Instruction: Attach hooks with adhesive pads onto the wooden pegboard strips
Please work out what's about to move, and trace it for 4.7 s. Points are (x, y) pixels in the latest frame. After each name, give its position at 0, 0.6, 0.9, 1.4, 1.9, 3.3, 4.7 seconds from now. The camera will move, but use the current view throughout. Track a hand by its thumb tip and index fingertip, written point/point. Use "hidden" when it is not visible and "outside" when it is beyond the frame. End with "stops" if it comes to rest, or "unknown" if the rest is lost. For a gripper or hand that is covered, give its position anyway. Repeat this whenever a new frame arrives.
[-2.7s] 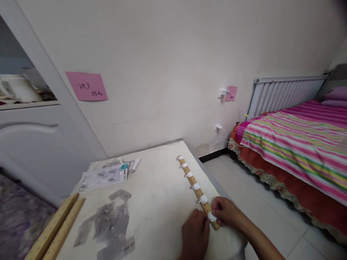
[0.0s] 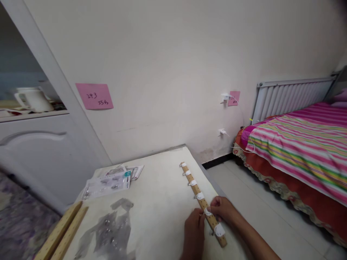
wooden pegboard strip with white hooks: (201, 200) (201, 199) (201, 200) (201, 200) (197, 191) (197, 192) (201, 200)
left hand: (204, 214)/(207, 217) (204, 214)/(208, 216) (203, 215)/(206, 213) (183, 195)/(184, 191) (181, 179)/(182, 175) (182, 179)/(184, 175) (187, 203)/(190, 198)
right hand: (209, 209)/(213, 208) (208, 207)/(213, 208) (211, 201)/(216, 206) (204, 180)/(207, 183) (188, 171)/(192, 173) (187, 172)/(191, 174) (207, 192)/(208, 193)

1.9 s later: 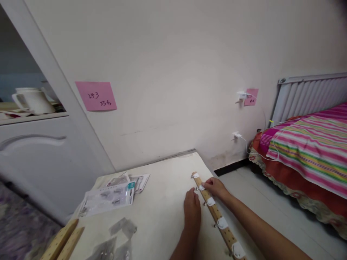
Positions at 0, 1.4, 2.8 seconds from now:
wooden pegboard strip with white hooks: (216, 212) (216, 214) (225, 229)
left hand: (195, 195)/(195, 189) (196, 195)/(198, 190) (207, 233)/(209, 225)
right hand: (203, 183)/(207, 186) (202, 186)/(206, 188) (233, 218)/(234, 219)

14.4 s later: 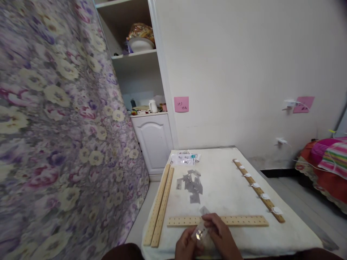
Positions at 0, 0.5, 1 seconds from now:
right hand: (209, 229)/(203, 220) (205, 226)/(205, 222) (205, 225)/(205, 228)

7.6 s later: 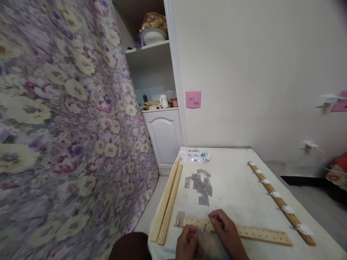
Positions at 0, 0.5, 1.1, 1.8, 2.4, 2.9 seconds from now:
clear adhesive hook: (205, 227) (206, 241) (203, 240) (202, 234) (195, 224) (195, 224)
left hand: (198, 231)/(198, 234) (202, 233)/(205, 236) (197, 231)/(201, 237) (201, 235)/(201, 244) (193, 225)/(195, 236) (194, 224)/(196, 235)
right hand: (212, 219)/(210, 220) (206, 233)/(206, 235) (205, 230)/(210, 233) (205, 225)/(204, 222) (200, 219)/(197, 216) (201, 219)/(198, 215)

